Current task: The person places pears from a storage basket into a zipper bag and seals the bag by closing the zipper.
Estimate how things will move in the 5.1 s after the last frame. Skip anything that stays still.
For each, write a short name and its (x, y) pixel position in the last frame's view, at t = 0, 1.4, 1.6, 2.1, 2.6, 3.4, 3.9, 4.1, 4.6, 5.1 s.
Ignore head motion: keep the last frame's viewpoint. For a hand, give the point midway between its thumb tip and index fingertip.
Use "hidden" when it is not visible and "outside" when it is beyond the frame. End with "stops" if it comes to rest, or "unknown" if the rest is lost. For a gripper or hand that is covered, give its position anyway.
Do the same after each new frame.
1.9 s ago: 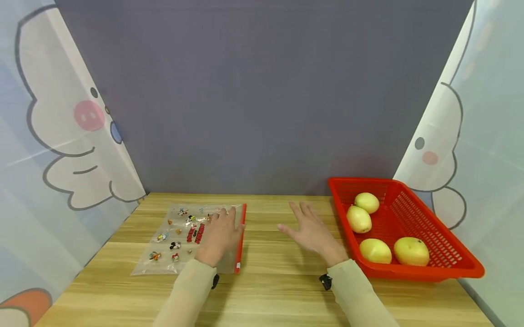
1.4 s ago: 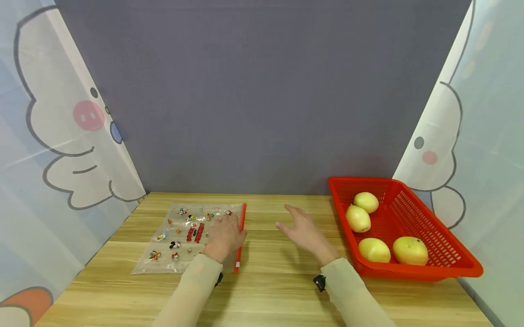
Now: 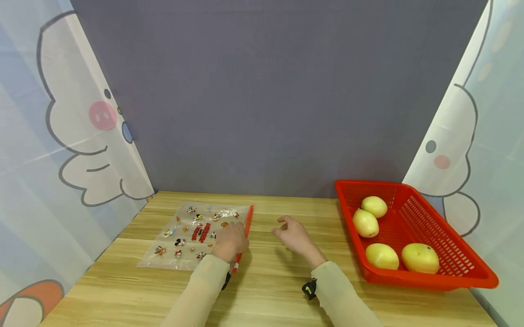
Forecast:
clear zipper bag with red seal: (199, 235) (219, 236) (222, 236) (226, 232) (236, 228) (245, 224) (243, 224) (241, 226) (243, 226) (246, 224)
left hand: (238, 242) (252, 236) (253, 234) (257, 223) (251, 215) (240, 204) (227, 202) (222, 203) (227, 211) (230, 208)
right hand: (273, 228) (264, 232) (266, 231) (268, 230) (272, 230) (275, 229) (279, 228) (281, 227) (279, 221) (276, 216)

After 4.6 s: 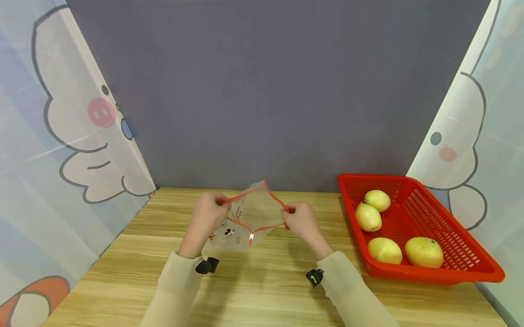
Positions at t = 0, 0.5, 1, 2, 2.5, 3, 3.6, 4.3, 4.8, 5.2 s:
clear zipper bag with red seal: (244, 222) (246, 219) (249, 221) (254, 225) stops
left hand: (228, 207) (230, 204) (239, 203) (243, 206) stops
right hand: (280, 216) (277, 211) (278, 215) (304, 220) (319, 214) (341, 209) (363, 215) (371, 231) (370, 245) (373, 254)

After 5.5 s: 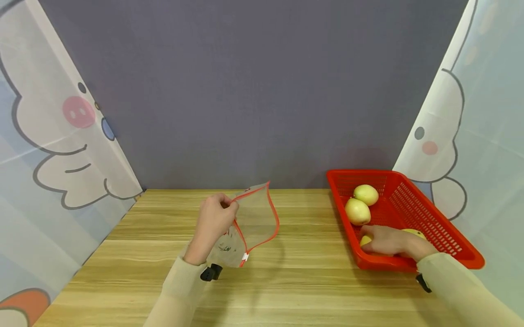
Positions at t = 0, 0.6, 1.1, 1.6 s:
yellow pear: (374, 243) (377, 243) (380, 240) (380, 230)
right hand: (365, 248) (366, 242) (368, 238) (370, 227)

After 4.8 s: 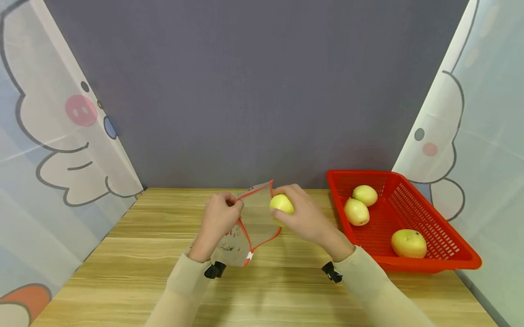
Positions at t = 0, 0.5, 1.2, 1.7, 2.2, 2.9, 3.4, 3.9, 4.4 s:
yellow pear: (282, 207) (272, 213) (263, 226) (230, 237) stops
right hand: (271, 206) (259, 212) (254, 218) (262, 223) (273, 214) (298, 207) unknown

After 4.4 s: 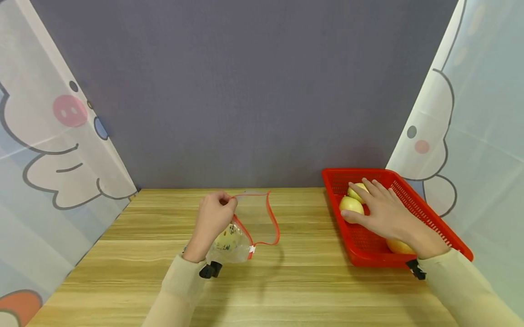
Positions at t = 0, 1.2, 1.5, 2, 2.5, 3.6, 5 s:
large yellow pear: (401, 243) (401, 243) (401, 243) (400, 239) (400, 239) (385, 226) (357, 208)
right hand: (350, 200) (384, 219) (387, 226) (390, 239) (394, 244) (384, 224) (356, 205)

